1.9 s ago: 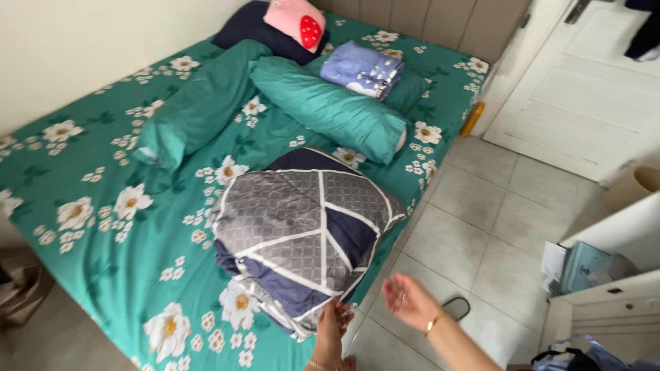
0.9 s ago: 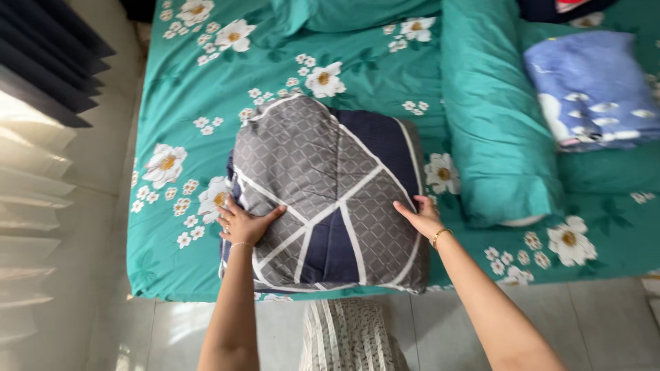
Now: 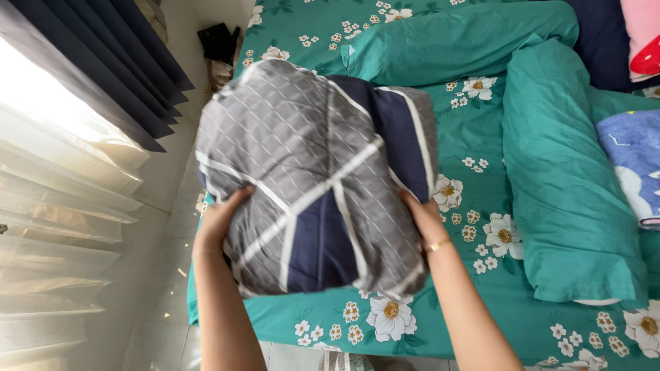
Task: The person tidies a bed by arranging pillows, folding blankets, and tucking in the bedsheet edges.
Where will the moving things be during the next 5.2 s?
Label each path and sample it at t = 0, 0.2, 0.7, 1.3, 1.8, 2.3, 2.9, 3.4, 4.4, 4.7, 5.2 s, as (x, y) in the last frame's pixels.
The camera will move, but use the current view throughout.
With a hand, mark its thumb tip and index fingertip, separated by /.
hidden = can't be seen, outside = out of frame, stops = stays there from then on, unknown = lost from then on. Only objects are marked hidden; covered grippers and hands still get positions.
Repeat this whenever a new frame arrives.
grey and navy patterned comforter: (315, 177) (295, 203) (568, 187) stops
folded blue blanket: (634, 165) (634, 165) (634, 165) (634, 165) (659, 163) (600, 173) outside outside outside outside outside
green pillow: (619, 103) (619, 103) (619, 103) (619, 103) (619, 103) outside outside outside stops
left hand: (247, 191)/(237, 198) (263, 200)/(207, 185) (532, 309)/(521, 290) outside/(639, 290) (638, 188)/(584, 190) (586, 172)/(542, 175) outside outside outside outside outside/(650, 190)
right hand: (402, 195)/(408, 190) (393, 198)/(410, 193) (598, 302)/(590, 291) outside outside outside outside outside outside outside outside

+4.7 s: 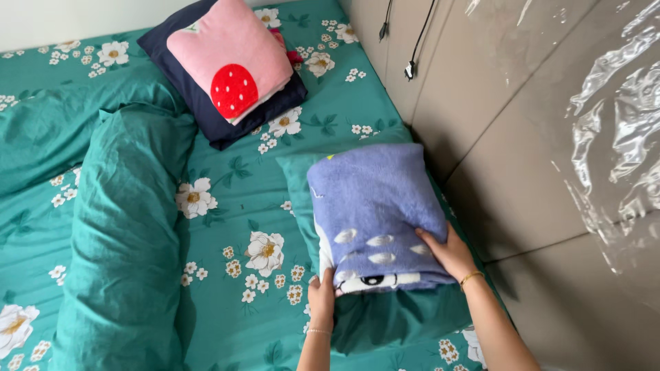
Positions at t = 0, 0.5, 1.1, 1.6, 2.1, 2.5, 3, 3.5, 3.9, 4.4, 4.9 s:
folded blue blanket: (379, 216) (359, 236) stops
green bolster: (126, 242) (126, 242) (126, 242) (131, 248) (132, 258) (162, 274) (197, 264) (214, 256) (332, 217) (466, 288) (466, 288)
left hand: (330, 265)/(332, 273) (196, 285)/(162, 282) outside outside/(92, 358) outside outside (154, 352)/(129, 356) (145, 334)/(168, 324) (259, 247)/(280, 229) (391, 291)/(382, 271) outside
right hand: (418, 231)/(434, 216) (280, 266)/(284, 237) outside outside outside/(160, 367) outside (170, 276)/(219, 260) (174, 267)/(195, 257) (370, 254)/(382, 242) (432, 304)/(437, 279) outside

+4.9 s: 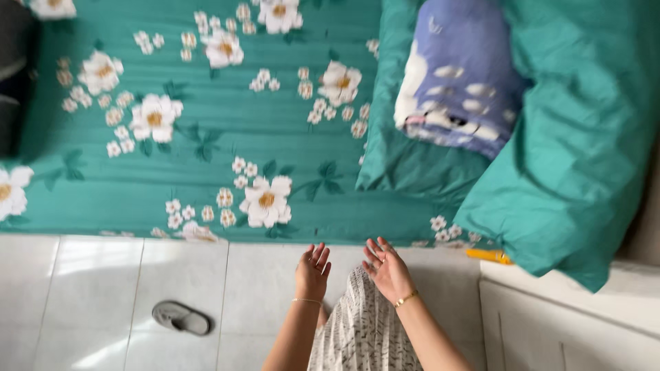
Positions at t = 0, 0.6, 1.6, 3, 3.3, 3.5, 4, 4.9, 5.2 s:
green floral bedsheet: (206, 113) (247, 158) (275, 175) (320, 187) (278, 161) (272, 168) (271, 178) (201, 172) (179, 164)
left hand: (308, 251)/(313, 243) (305, 238)/(308, 235) (308, 257)/(312, 248) (387, 231)/(389, 232) (322, 230)/(328, 228) (243, 231)/(255, 224) (201, 234)/(207, 224) (98, 226)/(123, 224) (112, 228)/(134, 224)
right hand: (379, 251)/(379, 238) (360, 243)/(360, 241) (350, 261)/(346, 257) (476, 232)/(471, 226) (357, 231)/(356, 228) (298, 234)/(302, 231) (252, 251)/(253, 251) (182, 244)/(180, 243) (186, 240)/(187, 240)

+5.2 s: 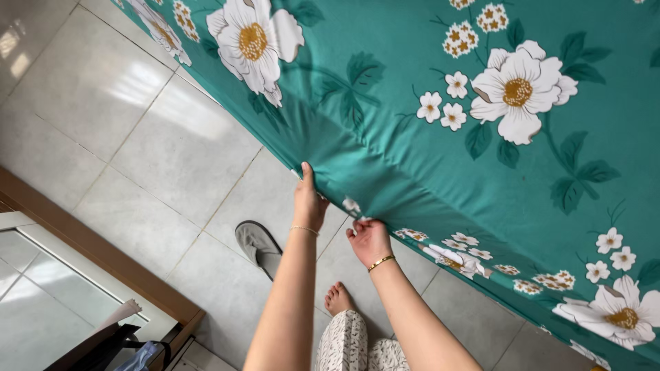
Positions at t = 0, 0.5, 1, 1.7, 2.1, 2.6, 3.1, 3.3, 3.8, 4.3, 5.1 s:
green floral bedsheet: (454, 139) (415, 124) (410, 82) (245, 66) (214, 20) outside outside outside outside stops
left hand: (304, 165)/(321, 167) (233, 116)/(251, 121) (188, 70)/(214, 68) (138, 53)/(160, 63) outside outside outside outside outside outside (420, 104)/(401, 134)
right hand: (364, 219)/(367, 222) (290, 191)/(290, 191) (278, 140)/(279, 142) (219, 119)/(217, 118) (167, 42)/(164, 45) (122, 3)/(116, 7) outside/(111, 4) (126, 14)/(129, 22) outside outside outside

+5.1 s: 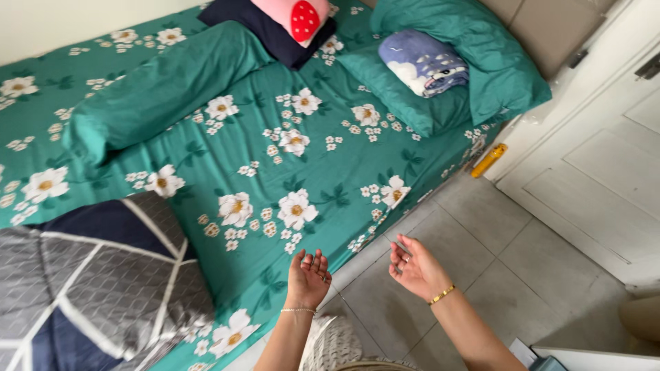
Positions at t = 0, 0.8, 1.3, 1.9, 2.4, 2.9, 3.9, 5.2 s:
pink strawberry blanket: (296, 18) (296, 18) (296, 18) (296, 18) (296, 18) (282, 8) (293, 29) (295, 29)
red floral blanket: hidden hidden hidden hidden hidden outside (288, 12) outside
left hand: (304, 251)/(309, 257) (367, 136)/(372, 140) (390, 120)/(397, 121) (355, 75)/(362, 77) (284, 46)/(285, 61) (275, 41)/(269, 51) (300, 36)/(284, 26) (280, 50)/(254, 70)
right hand: (404, 239)/(400, 240) (423, 94)/(417, 99) (411, 70)/(409, 73) (388, 21)/(385, 28) outside/(327, 8) (300, 9)/(302, 8) (299, 12)/(296, 24) (297, 31)/(295, 31)

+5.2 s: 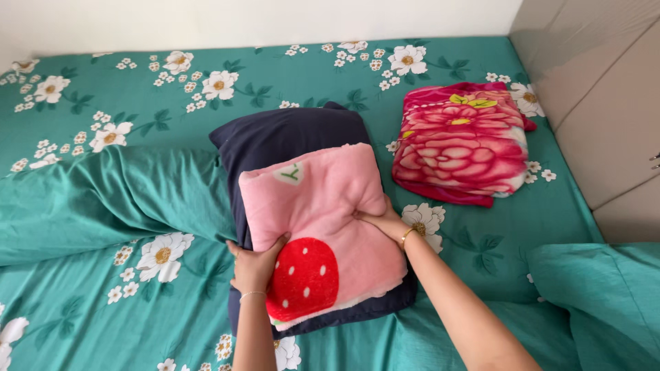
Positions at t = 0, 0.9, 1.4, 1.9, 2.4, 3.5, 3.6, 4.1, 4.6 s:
green bolster: (113, 201) (113, 201) (113, 201) (125, 205) (234, 282) (563, 103) (642, 79) (594, 90) (594, 77)
pink strawberry blanket: (322, 229) (517, 111) (490, 104) stops
navy pillow: (284, 175) (442, 112) (437, 142) stops
left hand: (287, 237)/(224, 245) (412, 149)/(366, 133) (288, 255)/(269, 251) (232, 320)/(231, 315) (228, 327)/(229, 328) (515, 112)/(467, 65) (626, 153)/(575, 76) (533, 288)/(506, 239) (486, 282)/(472, 251)
right hand: (353, 206)/(367, 186) (489, 130)/(522, 93) (338, 188)/(346, 162) (280, 211)/(288, 229) (308, 315)/(334, 253) (634, 119)/(631, 116) outside (539, 215)/(556, 152) (555, 188)/(614, 138)

